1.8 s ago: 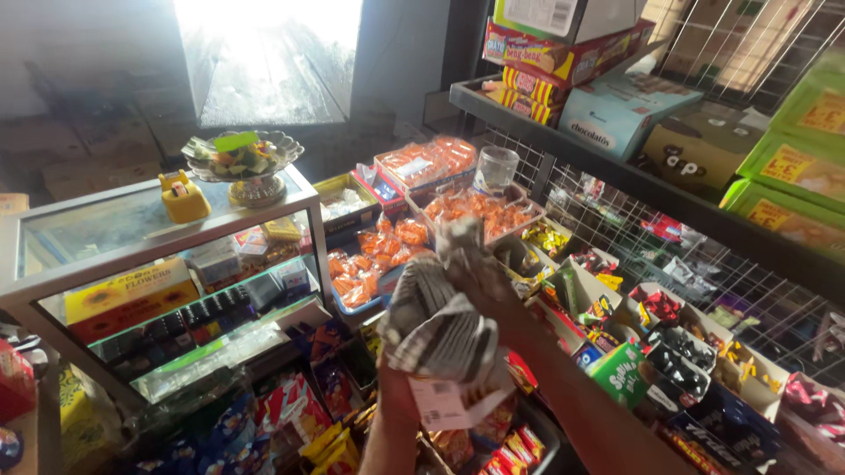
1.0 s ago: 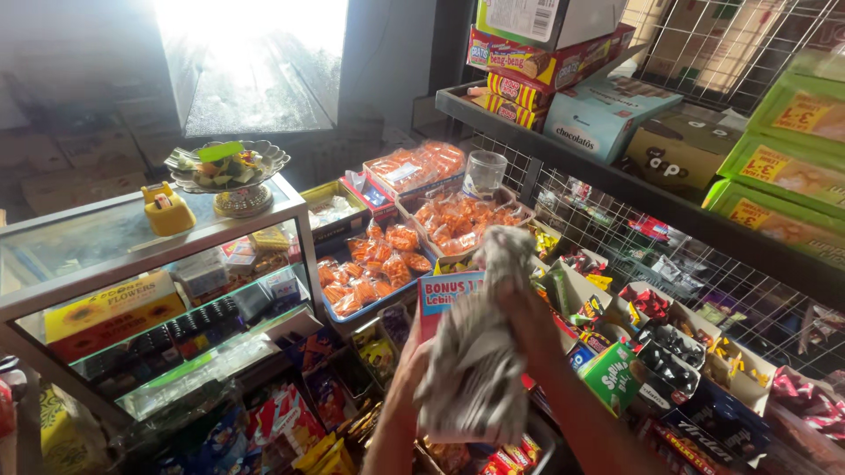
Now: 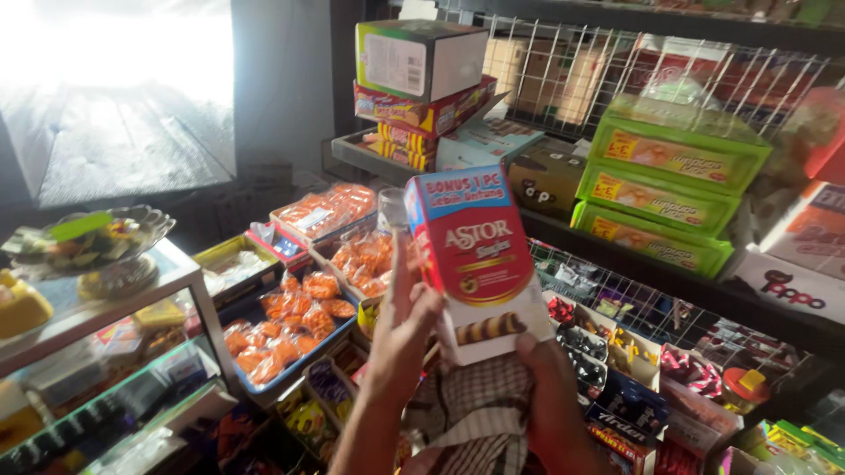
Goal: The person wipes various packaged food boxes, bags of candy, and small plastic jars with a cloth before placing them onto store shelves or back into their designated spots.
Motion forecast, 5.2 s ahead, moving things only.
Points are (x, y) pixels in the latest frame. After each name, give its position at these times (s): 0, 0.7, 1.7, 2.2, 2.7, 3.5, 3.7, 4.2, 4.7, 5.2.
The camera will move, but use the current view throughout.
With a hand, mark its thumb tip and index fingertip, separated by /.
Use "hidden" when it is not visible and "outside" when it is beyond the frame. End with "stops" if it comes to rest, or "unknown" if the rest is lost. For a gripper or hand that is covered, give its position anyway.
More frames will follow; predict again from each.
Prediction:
striped checkered cloth: (475, 416) (505, 157) (492, 139) (477, 176) (501, 133) (504, 222) (522, 293) (528, 286) (533, 292) (565, 371)
red and white Astor wafer box: (478, 261) (381, 231) (388, 255) (383, 253) (382, 259) (402, 207) (436, 162) (545, 129) (549, 145) (527, 136)
left hand: (438, 290)/(401, 235) (386, 295)/(349, 243) (387, 304)/(356, 274) (381, 301)/(355, 272) (384, 312)/(353, 276) (396, 259)/(377, 224) (431, 227)/(401, 175) (517, 110)/(509, 105) (517, 110)/(500, 134) (542, 426)/(498, 362)
right hand: (525, 338)/(498, 316) (530, 69)/(536, 47) (524, 94)/(535, 89) (498, 173)/(514, 173) (498, 137)/(521, 155) (506, 226)/(497, 203) (528, 283)/(510, 272) (541, 276)/(523, 265) (547, 279)/(536, 259) (577, 341)/(572, 330)

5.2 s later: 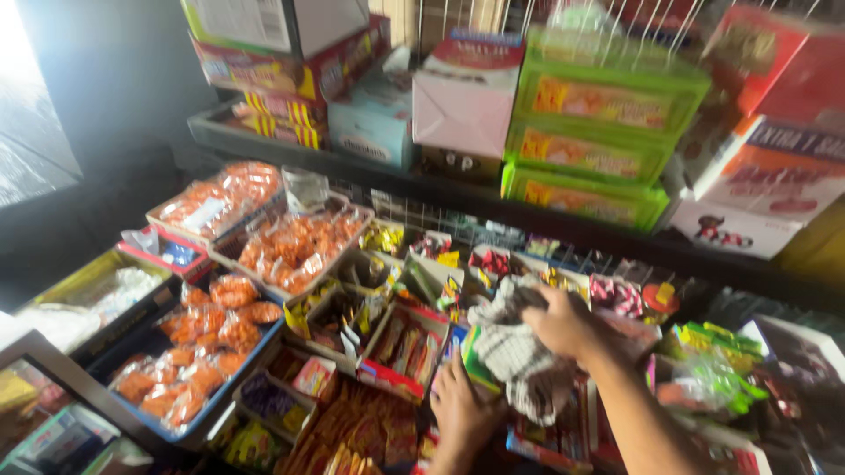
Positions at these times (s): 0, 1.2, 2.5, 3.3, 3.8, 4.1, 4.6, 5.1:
striped checkered cloth: (520, 346) (505, 322) (449, 238) (415, 25) (396, 45) (397, 58) (402, 74) (88, 145)
green Serena Bits snack box: (481, 359) (281, 120) (360, 56) (370, 63) stops
green Serena Bits snack box: (275, 24) (275, 24) (275, 24) (275, 24) (258, 2) outside outside (142, 229)
left hand: (505, 401)/(451, 346) (305, 216)/(152, 95) (377, 40)/outside (303, 32)/outside (300, 46)/outside (306, 27)/outside (244, 14)/outside (245, 279)/(19, 203)
right hand: (528, 313)/(521, 300) (460, 276)/(490, 268) (407, 186)/(439, 151) outside outside outside outside (157, 229)/(117, 151)

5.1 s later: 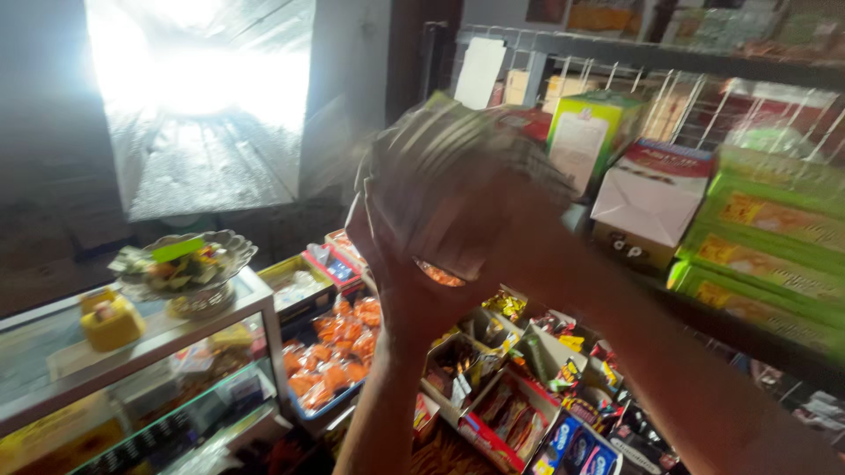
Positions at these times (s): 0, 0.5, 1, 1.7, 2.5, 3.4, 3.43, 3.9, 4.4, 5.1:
striped checkered cloth: (442, 165) (336, 313) (397, 285) (357, 337) (405, 357) (493, 320) (493, 327) (506, 348) (496, 341) (475, 379)
green Serena Bits snack box: (416, 224) (404, 295) (394, 360) (343, 364) (423, 414) (411, 388) (407, 384) (425, 378) (437, 398) (388, 325)
left hand: (494, 273)/(373, 192) (428, 384)/(348, 310) (414, 419)/(310, 337) (330, 373)/(297, 344) (448, 438)/(385, 363) (408, 429)/(337, 386) (401, 429)/(330, 387) (410, 438)/(360, 401) (418, 409)/(397, 370) (383, 354)/(374, 336)
right hand: (456, 224)/(456, 171) (360, 365)/(348, 314) (420, 275)/(404, 279) (385, 344)/(374, 317) (411, 366)/(395, 349) (483, 356)/(468, 354) (483, 363)/(467, 361) (486, 366)/(476, 360) (467, 374)/(465, 358) (465, 417)/(465, 400)

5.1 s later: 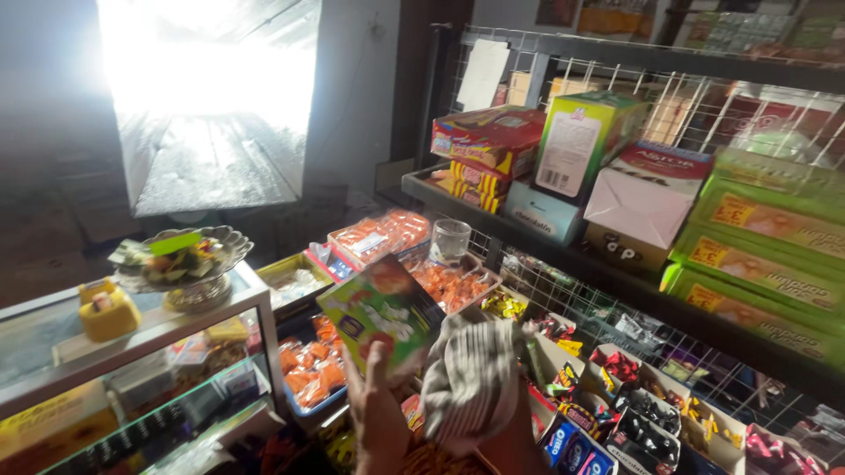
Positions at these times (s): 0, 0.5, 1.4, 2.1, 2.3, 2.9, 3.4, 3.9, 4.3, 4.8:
striped checkered cloth: (473, 380) (504, 351) (481, 46) (493, 58) (497, 67) (460, 67) (419, 170) (444, 183) (506, 209) (618, 264)
green Serena Bits snack box: (383, 317) (446, 77) (419, 70) (470, 93) (461, 94) (486, 94) (509, 94) stops
left hand: (376, 345)/(371, 329) (406, 64)/(423, 78) (376, 40)/(387, 67) (448, 83)/(438, 83) (465, 125)/(467, 105) (354, 140)/(370, 128) (358, 199)/(372, 200) (389, 204)/(397, 202) (471, 227)/(475, 223) (584, 301)/(586, 293)
right hand: (461, 417)/(462, 400) (507, 359)/(507, 338) (510, 14)/outside (485, 105)/(481, 58) (492, 107)/(477, 62) (462, 116)/(440, 81) (393, 189)/(399, 170) (437, 217)/(433, 174) (479, 255)/(478, 225) (585, 319)/(592, 288)

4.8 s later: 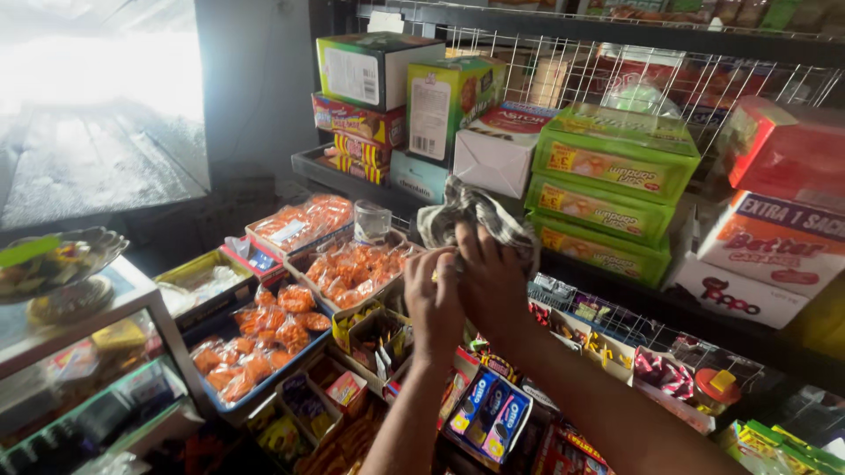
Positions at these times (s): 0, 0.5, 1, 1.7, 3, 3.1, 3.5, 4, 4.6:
striped checkered cloth: (475, 222) (550, 394) (361, 239) (271, 161) (753, 369) (666, 418) (559, 437) (601, 272) (614, 283)
left hand: (444, 259)/(450, 252) (510, 385)/(499, 363) (379, 255)/(369, 243) (292, 161)/(303, 152) (684, 399)/(687, 371) (657, 403)/(651, 392) (525, 414)/(551, 411) (480, 415)/(489, 414) (531, 414)/(538, 409)
right hand: (453, 275)/(456, 247) (546, 366)/(546, 343) (406, 303)/(407, 286) (408, 291)/(404, 284) (698, 402)/(681, 385) (728, 406)/(718, 384) (588, 423)/(571, 390) (608, 302)/(608, 274) (641, 315)/(636, 279)

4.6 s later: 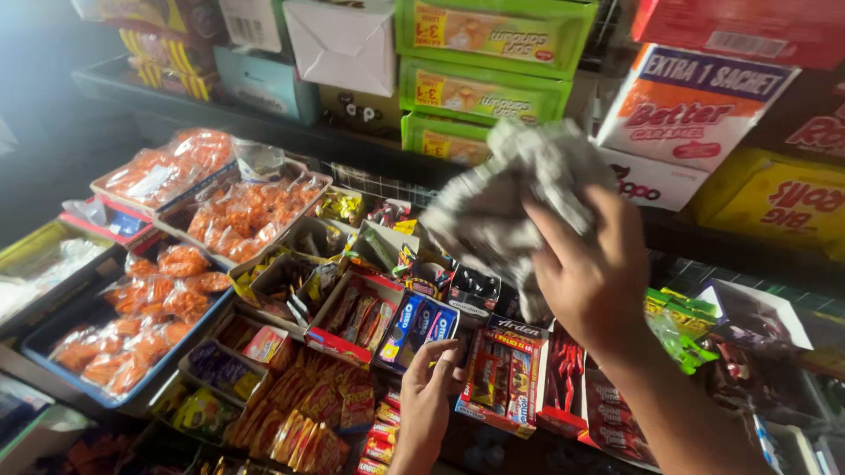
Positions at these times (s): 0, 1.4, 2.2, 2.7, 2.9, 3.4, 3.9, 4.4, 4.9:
striped checkered cloth: (515, 205) (493, 431) (475, 452) (581, 471) outside outside outside outside outside
left hand: (450, 352)/(458, 344) (484, 428)/(477, 408) (464, 426)/(461, 439) (565, 464)/(556, 443) outside/(630, 471) outside outside outside outside
right hand: (546, 237)/(538, 197) (501, 455)/(499, 417) outside/(488, 423) outside outside outside outside outside outside

